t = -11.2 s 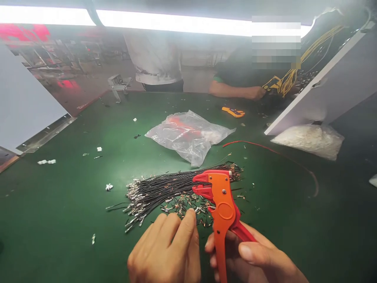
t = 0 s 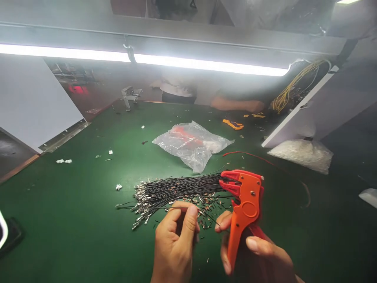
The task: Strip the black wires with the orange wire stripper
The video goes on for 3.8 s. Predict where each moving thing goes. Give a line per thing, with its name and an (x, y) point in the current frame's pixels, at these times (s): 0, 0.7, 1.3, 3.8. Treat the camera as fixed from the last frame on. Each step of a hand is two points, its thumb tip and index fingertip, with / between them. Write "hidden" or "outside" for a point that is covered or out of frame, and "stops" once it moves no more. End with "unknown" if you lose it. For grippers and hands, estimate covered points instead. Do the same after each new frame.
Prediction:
orange and red wire stripper: (247, 209) (230, 210) (218, 226) (223, 240)
single black wire: (192, 208) (167, 187) (162, 195) (166, 203)
left hand: (196, 204)/(198, 218) (187, 193)/(185, 203) (175, 197)/(171, 200) (181, 202)/(178, 216)
right hand: (249, 239)/(225, 227) (240, 265)/(211, 227) outside/(193, 243) outside/(212, 275)

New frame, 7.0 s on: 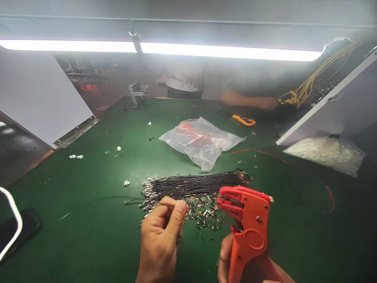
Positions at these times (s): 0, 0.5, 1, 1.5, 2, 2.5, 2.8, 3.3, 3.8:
orange and red wire stripper: (252, 231) (257, 221) (242, 219) (247, 212) (238, 228) (234, 229) (234, 230) (235, 233) (233, 230)
single black wire: (158, 204) (151, 216) (160, 244) (161, 232) (145, 216) (163, 255) (187, 272) (206, 281) (187, 266)
left hand: (189, 200)/(186, 219) (212, 219)/(213, 238) (212, 226)/(220, 245) (201, 219)/(208, 227) (190, 210)/(192, 228) (208, 228)/(212, 248) (219, 239)/(220, 255) (220, 238)/(218, 264) (216, 235)/(221, 258)
right hand: outside/(221, 245) (265, 268)/(224, 220) (247, 256)/(214, 216) (257, 252)/(221, 210) (245, 259)/(205, 231) outside/(210, 256) outside/(205, 271) (240, 274)/(218, 281) (245, 266)/(227, 268)

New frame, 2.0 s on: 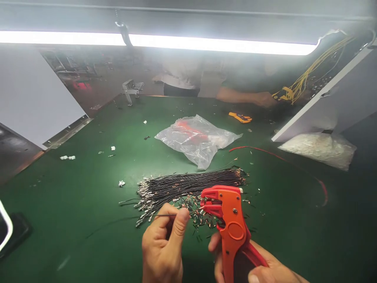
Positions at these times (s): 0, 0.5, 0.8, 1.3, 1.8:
single black wire: (138, 218) (156, 257) (182, 274) (201, 282) (182, 267)
left hand: (184, 210)/(187, 228) (203, 227)/(208, 248) (214, 239)/(216, 254) (215, 237)/(214, 263) (211, 234)/(217, 257)
right hand: (241, 258)/(201, 230) outside/(206, 255) outside/(200, 272) (236, 273)/(214, 280) (241, 265)/(223, 267)

